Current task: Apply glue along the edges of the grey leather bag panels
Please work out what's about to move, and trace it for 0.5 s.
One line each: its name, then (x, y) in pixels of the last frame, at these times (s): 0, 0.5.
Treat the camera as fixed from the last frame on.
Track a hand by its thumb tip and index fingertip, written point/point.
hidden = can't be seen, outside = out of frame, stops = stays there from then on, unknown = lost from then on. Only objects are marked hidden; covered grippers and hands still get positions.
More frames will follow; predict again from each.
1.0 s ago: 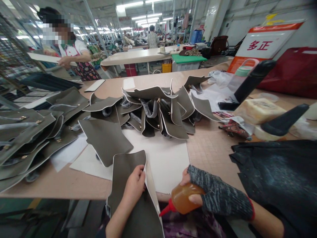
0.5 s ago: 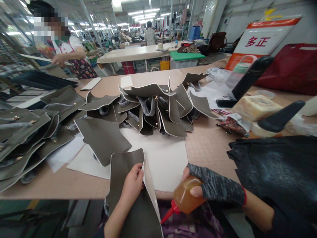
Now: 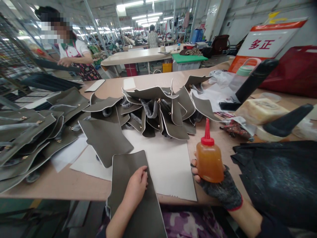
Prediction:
amber glue bottle with red nozzle: (210, 161) (201, 152)
left hand: (146, 173)/(147, 169) (128, 182)/(121, 169)
right hand: (218, 160)/(195, 161) (199, 157)/(207, 150)

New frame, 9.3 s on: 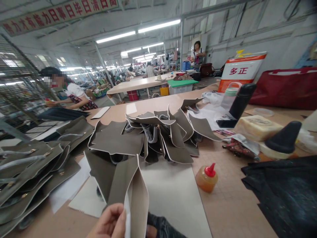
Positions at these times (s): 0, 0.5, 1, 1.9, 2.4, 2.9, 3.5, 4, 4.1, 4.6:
amber glue bottle with red nozzle: (207, 178) (207, 178) (205, 176) (193, 200) (186, 186) (181, 175) (172, 174) (173, 172) (172, 173) (175, 175)
grey leather bag panel: hidden (134, 201) (134, 202) (135, 197) (135, 194) (134, 191) (136, 217) (138, 221) (136, 219) (139, 222)

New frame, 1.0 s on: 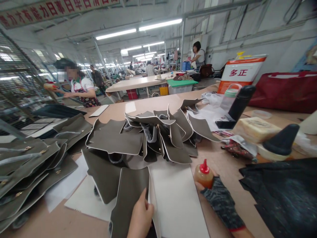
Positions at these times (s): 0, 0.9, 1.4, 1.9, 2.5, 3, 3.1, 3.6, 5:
amber glue bottle with red nozzle: (204, 177) (193, 201) (186, 187) (180, 176) (171, 174) (172, 172) (171, 173) (175, 175) (187, 210)
grey leather bag panel: (133, 202) (134, 197) (133, 194) (133, 190) (134, 217) (137, 221) (135, 220) (137, 222) (137, 221)
right hand: (198, 179)/(208, 166) (202, 195)/(189, 187) unknown

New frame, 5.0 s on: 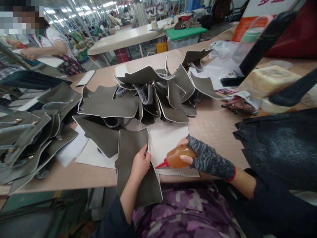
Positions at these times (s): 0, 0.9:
amber glue bottle with red nozzle: (179, 157) (205, 149)
right hand: (183, 156)/(179, 147) (211, 141)/(196, 142)

